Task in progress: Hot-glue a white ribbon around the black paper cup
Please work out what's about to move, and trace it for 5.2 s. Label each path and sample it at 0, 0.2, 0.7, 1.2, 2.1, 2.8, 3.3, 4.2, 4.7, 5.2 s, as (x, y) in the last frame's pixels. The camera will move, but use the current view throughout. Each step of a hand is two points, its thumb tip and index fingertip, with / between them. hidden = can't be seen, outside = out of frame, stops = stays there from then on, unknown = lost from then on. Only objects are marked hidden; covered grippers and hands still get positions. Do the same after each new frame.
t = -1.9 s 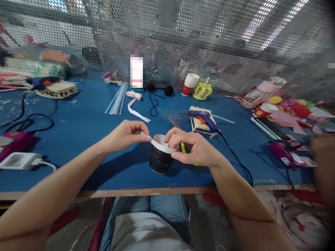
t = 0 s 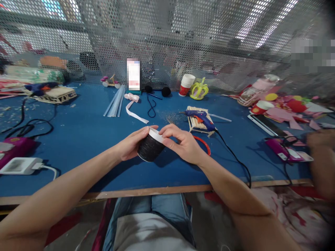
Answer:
black paper cup: (151, 146) (151, 145) (151, 144) (151, 143) (155, 140) (156, 142) (155, 141) (153, 141) (153, 141) (153, 138)
white ribbon: (157, 136) (156, 135) (155, 135) (155, 133) (159, 132) (159, 129) (157, 129) (159, 128) (156, 129) (157, 131)
left hand: (149, 128)/(158, 128) (151, 129)/(157, 126) (154, 133)/(154, 123) (158, 144)/(153, 121) (159, 145)/(150, 121) (156, 135)/(158, 129) (157, 136)/(156, 126) (151, 130)/(160, 132) (156, 140)/(148, 119) unknown
right hand: (164, 140)/(163, 143) (163, 140)/(162, 143) (161, 139)/(161, 143) (161, 138)/(161, 141) (164, 131)/(162, 139) (164, 131)/(166, 137) (162, 131)/(165, 139) (165, 131)/(166, 138) (162, 134)/(163, 138) (160, 135)/(161, 139)

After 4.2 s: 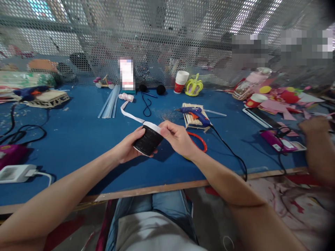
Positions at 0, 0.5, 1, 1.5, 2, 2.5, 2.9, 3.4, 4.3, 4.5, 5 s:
black paper cup: (148, 140) (148, 140) (148, 137) (147, 136) (150, 128) (149, 130) (148, 131) (144, 134) (142, 130) (141, 129) (138, 125)
white ribbon: (153, 127) (151, 128) (151, 129) (148, 132) (155, 137) (150, 132) (150, 132) (148, 136) (149, 135) (148, 133) (142, 126)
blue hot glue gun: (196, 113) (196, 113) (196, 113) (196, 113) (196, 113) (196, 113) (196, 113) (196, 113) (193, 109) (193, 97) (181, 113)
left hand: (145, 129)/(155, 131) (151, 139)/(142, 119) unknown
right hand: (159, 130)/(161, 136) (157, 132)/(157, 136) (155, 134)/(156, 138) (153, 137)/(156, 141) (156, 132)/(157, 136) (155, 132)/(157, 136) (154, 134)/(156, 138) (155, 135)/(155, 137) (197, 117)/(198, 115) (195, 112)/(196, 107) (175, 126)/(173, 126)

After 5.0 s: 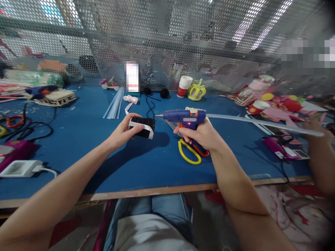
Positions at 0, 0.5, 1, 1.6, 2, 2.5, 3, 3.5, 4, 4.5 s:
blue hot glue gun: (186, 117) (179, 126) (179, 127) (184, 123) stops
right hand: (179, 129)/(177, 129) (176, 135)/(183, 140) (176, 135)/(182, 139) (178, 132)/(184, 138) (179, 132)/(184, 138) (178, 134)/(185, 140) (179, 133)/(185, 138) (179, 131)/(183, 135) (178, 134)/(184, 140) (179, 133)/(181, 136)

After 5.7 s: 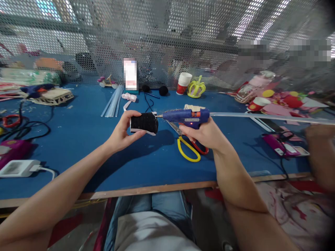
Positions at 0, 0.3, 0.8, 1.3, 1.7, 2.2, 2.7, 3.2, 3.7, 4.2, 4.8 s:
black paper cup: (144, 123) (145, 124) (143, 122) (145, 124) (143, 121) (141, 120) (140, 119) (143, 120) (146, 125) (155, 130) (152, 140)
white ribbon: (147, 132) (148, 133) (147, 131) (148, 133) (147, 129) (146, 125) (145, 122) (147, 126) (149, 126) (152, 131) (152, 134)
blue hot glue gun: (188, 116) (189, 115) (188, 118) (189, 115) (188, 119) (186, 121) (194, 110) (197, 108) (197, 114) stops
left hand: (144, 134)/(140, 116) (144, 135)/(141, 116) (144, 133)/(140, 115) (144, 134)/(141, 116) (143, 131)/(139, 115) (141, 124)/(137, 113) (139, 122)/(134, 113) (142, 126)/(136, 115) (144, 126)/(140, 119) (151, 140)/(147, 124) (147, 130)/(142, 132)
right hand: (180, 127)/(186, 132) (180, 126)/(186, 131) (180, 129)/(184, 133) (181, 126)/(186, 131) (180, 130)/(184, 133) (179, 132)/(186, 138) (188, 121)/(188, 122) (196, 111)/(202, 120) (163, 132)/(163, 122) (163, 133)/(164, 134) (162, 142)/(163, 141)

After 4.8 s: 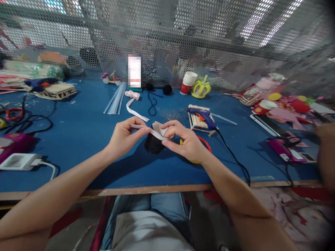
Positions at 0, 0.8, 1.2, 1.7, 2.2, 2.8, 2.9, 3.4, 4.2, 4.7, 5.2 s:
black paper cup: (155, 139) (156, 146) (155, 149) (153, 144) (151, 142) (152, 138) (152, 138) (152, 137) (153, 137) (153, 142) (154, 144)
white ribbon: (155, 133) (155, 138) (155, 143) (157, 137) (155, 135) (154, 133) (155, 133) (155, 136) (155, 134) (154, 132) (155, 130)
left hand: (150, 129)/(145, 131) (153, 133)/(146, 133) (152, 135)/(158, 128) (151, 128)/(163, 131) (155, 133)/(154, 123) (161, 148)/(152, 119) (162, 148)/(152, 118) (162, 149)/(150, 117) (161, 151)/(151, 116) (161, 145)/(156, 126) (160, 139)/(160, 130)
right hand: (165, 142)/(167, 142) (165, 148)/(167, 146) (165, 154)/(168, 152) (163, 149)/(164, 144) (163, 142)/(163, 143) (163, 140)/(162, 142) (162, 140)/(163, 142) (160, 141)/(161, 143) (160, 141)/(159, 139) (162, 137)/(163, 141) (164, 135)/(166, 142)

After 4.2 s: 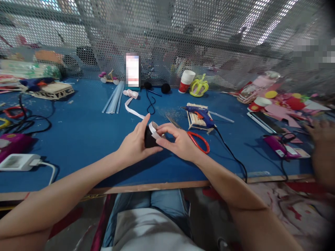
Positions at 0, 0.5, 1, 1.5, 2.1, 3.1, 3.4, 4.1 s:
black paper cup: (152, 135) (152, 140) (153, 142) (152, 139) (150, 131) (148, 123) (146, 120) (143, 117)
white ribbon: (154, 132) (153, 130) (154, 128) (154, 129) (157, 126) (161, 122) (158, 119) (155, 114)
blue hot glue gun: (200, 112) (200, 112) (200, 112) (200, 112) (200, 112) (202, 105) (207, 107) (191, 128)
left hand: (161, 149)/(150, 115) (161, 143)/(155, 125) (159, 137)/(159, 128) (159, 143)/(154, 123) (159, 144)/(149, 116) (153, 135)/(148, 113) (149, 133)/(145, 111) (148, 130)/(141, 108)
right hand: (159, 139)/(158, 136) (161, 135)/(162, 139) (163, 133)/(165, 139) (160, 136)/(162, 140) (160, 136)/(161, 137) (204, 116)/(209, 109) (198, 117)/(198, 118) (182, 135)/(184, 132)

